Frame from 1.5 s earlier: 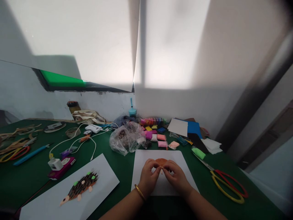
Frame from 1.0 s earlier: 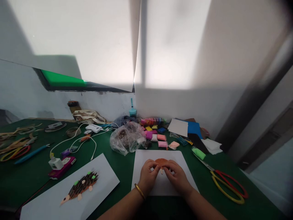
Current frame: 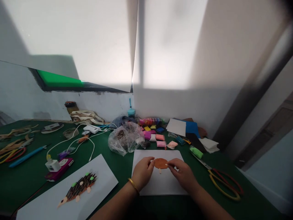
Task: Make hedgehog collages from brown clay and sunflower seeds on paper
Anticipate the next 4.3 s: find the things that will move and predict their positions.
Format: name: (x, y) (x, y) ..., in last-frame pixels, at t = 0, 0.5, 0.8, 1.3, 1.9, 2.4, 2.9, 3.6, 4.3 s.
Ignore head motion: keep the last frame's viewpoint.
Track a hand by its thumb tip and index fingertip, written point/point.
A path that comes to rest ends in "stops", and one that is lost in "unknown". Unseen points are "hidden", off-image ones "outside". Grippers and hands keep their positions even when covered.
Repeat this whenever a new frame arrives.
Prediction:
small peach clay piece: (166, 165) (167, 169) stops
left hand: (155, 160)/(157, 161) (147, 161)/(149, 160) (148, 161)/(150, 160) (148, 162)/(150, 161) (148, 162)/(150, 161) (148, 162)/(150, 161) (148, 162)/(151, 162) (151, 164)/(154, 165) (161, 176)/(164, 170)
right hand: (170, 166)/(167, 166) (168, 169)/(167, 170) (168, 171)/(166, 171) (169, 169)/(166, 170) (168, 170)/(166, 171) (171, 171)/(166, 168) (172, 175)/(166, 170) stops

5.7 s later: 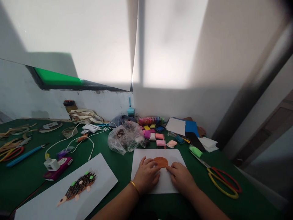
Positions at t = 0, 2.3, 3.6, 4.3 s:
handful of sunflower seeds: hidden hidden (140, 157) (146, 161)
right hand: (173, 173)/(166, 167) (169, 159)/(166, 154) (168, 160)/(165, 155) (164, 154)/(164, 156)

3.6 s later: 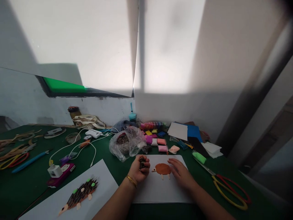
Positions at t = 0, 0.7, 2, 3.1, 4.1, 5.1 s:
handful of sunflower seeds: (142, 163) (148, 168) (142, 165) stops
left hand: (145, 156)/(144, 159) (152, 158)/(151, 163) (143, 156)/(143, 160) stops
right hand: (170, 167)/(167, 161) (167, 160)/(167, 162) (161, 164)/(158, 164) (159, 165)/(156, 165) (158, 165)/(157, 169) (159, 165)/(157, 168)

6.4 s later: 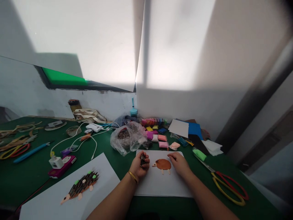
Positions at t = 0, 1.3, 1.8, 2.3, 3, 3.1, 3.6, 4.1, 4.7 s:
right hand: (171, 156)/(167, 156) (159, 159)/(157, 161) (159, 160)/(159, 165) (159, 160)/(157, 162) (169, 153)/(166, 152) (166, 153)/(163, 153) (151, 158)/(150, 156) (166, 152)/(163, 151) (169, 153)/(167, 152)

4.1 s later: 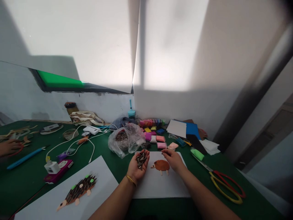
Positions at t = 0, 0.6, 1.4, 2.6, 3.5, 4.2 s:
right hand: (164, 153)/(161, 152) (167, 154)/(165, 153) (159, 166)/(157, 166) (160, 160)/(158, 162) (159, 159)/(156, 161) (159, 160)/(155, 160)

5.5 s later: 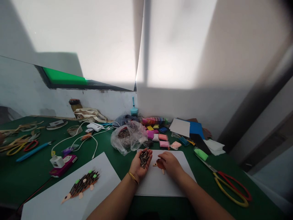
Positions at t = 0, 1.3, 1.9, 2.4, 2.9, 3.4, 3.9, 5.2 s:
single sunflower seed: hidden (153, 155) (163, 154) (162, 157) (162, 158) (161, 158) (160, 159) hidden
left hand: (143, 150)/(145, 150) (147, 152)/(151, 151) (143, 151)/(146, 149) stops
right hand: (162, 158)/(158, 157) (154, 156)/(154, 156) (165, 156)/(163, 153) (166, 156)/(162, 156) (166, 157)/(162, 156) (164, 158)/(160, 158) (163, 158)/(159, 159) (161, 157)/(158, 154)

